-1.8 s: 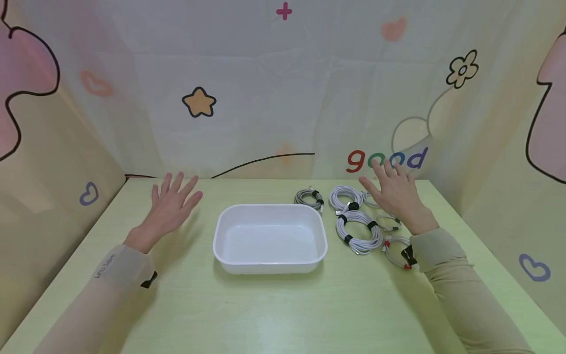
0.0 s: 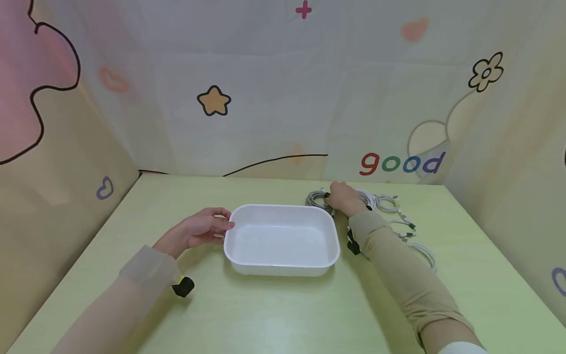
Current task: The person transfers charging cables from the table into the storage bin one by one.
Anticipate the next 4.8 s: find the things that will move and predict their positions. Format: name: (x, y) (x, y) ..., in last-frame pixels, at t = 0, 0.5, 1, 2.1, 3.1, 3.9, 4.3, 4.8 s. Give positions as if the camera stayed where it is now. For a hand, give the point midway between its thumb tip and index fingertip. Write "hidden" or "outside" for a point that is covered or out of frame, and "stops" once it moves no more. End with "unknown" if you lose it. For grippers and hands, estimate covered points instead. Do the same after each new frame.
gray coiled cable with black ties: (319, 201) (319, 200) (324, 200) (311, 190) (270, 205) (258, 226) (256, 232) (258, 244)
right hand: (331, 199) (331, 197) (337, 198) (323, 187) (284, 199) (271, 215) (268, 219) (282, 208)

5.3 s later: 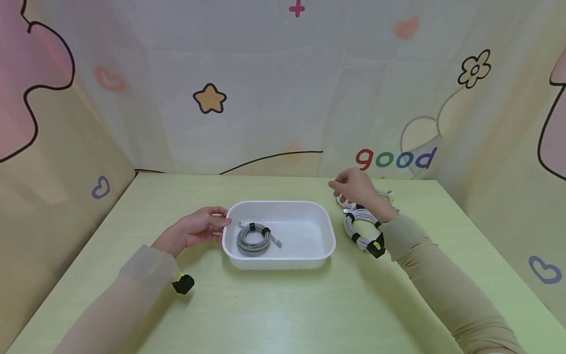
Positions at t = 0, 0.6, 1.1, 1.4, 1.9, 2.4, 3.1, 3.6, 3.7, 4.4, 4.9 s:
thin white cable with dark green ties: (395, 222) (395, 222) (395, 222) (395, 222) (394, 219) (385, 205) (357, 193) (337, 193) (332, 195) (307, 209) (298, 215)
right hand: (331, 187) (386, 201) (404, 217) (400, 218) (399, 212) (389, 200) (362, 190) (343, 189) (339, 190) (315, 200) (306, 206)

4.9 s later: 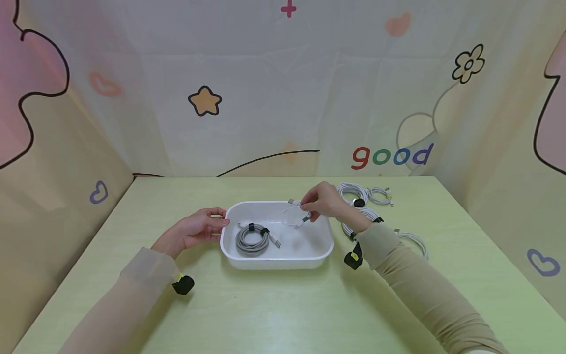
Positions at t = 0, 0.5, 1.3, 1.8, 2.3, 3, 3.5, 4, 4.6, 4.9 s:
thin white cable with dark green ties: (295, 214) (288, 229) (287, 238) stops
small white cable with yellow tie: (379, 196) (379, 196) (379, 196) (378, 196) (383, 199) (380, 195) (371, 191) (355, 189) (334, 193) (324, 199)
right hand: (303, 205) (300, 210) (379, 186) (383, 197) (389, 199) (387, 198) (376, 192) (362, 188) (344, 191) (333, 195)

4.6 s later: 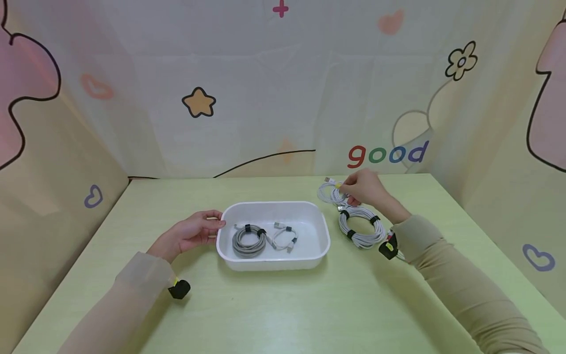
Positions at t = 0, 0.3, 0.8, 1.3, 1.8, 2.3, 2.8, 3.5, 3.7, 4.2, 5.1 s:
small white cable with yellow tie: (330, 193) (320, 199) (307, 209) (298, 235) stops
large white cable coil with black ties: (362, 226) (362, 226) (362, 226) (362, 226) (362, 226) (362, 227) (362, 226) (360, 221) (358, 218) (351, 211) (324, 207)
right hand: (340, 190) (329, 194) (316, 203) (336, 198) (370, 214) (369, 217) (369, 213) (367, 207) (365, 204) (360, 198) (334, 193)

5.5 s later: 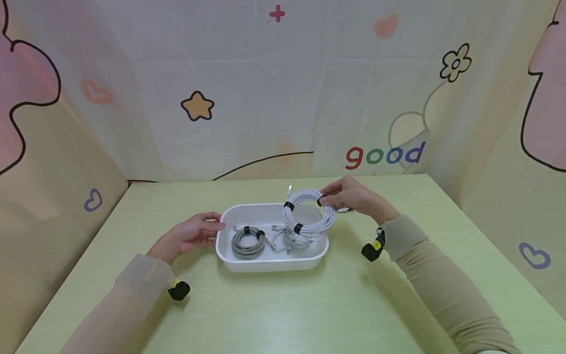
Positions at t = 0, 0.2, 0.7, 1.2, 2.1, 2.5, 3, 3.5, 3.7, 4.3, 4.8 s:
large white cable coil with black ties: (309, 214) (304, 219) (296, 228) (294, 238) stops
medium white cable coil with wide black strap: (343, 206) (343, 206) (343, 206) (343, 206) (345, 198) (347, 201) (344, 198) (338, 193) (334, 191) (316, 185) (299, 191)
right hand: (320, 198) (315, 202) (307, 208) (343, 183) (356, 200) (357, 200) (355, 198) (348, 194) (344, 193) (329, 184) (312, 189)

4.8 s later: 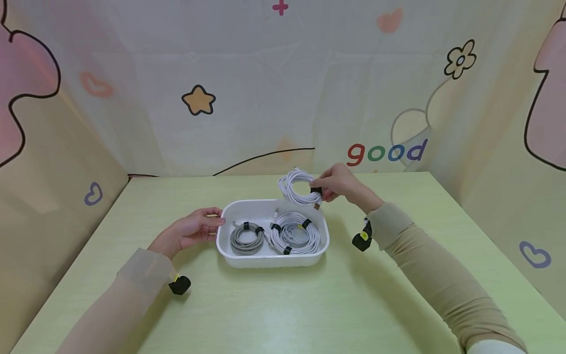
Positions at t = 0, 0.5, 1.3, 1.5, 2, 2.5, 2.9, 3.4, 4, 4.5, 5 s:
medium white cable coil with wide black strap: (301, 188) (278, 199) (250, 234) stops
white cable with red ties: (400, 245) (400, 245) (400, 245) (400, 245) (400, 245) (403, 243) (401, 240) (393, 229) (377, 214) (353, 205) (332, 205)
right hand: (314, 186) (293, 197) (274, 212) (288, 202) (364, 198) (399, 228) (397, 229) (390, 222) (375, 208) (354, 200) (333, 198)

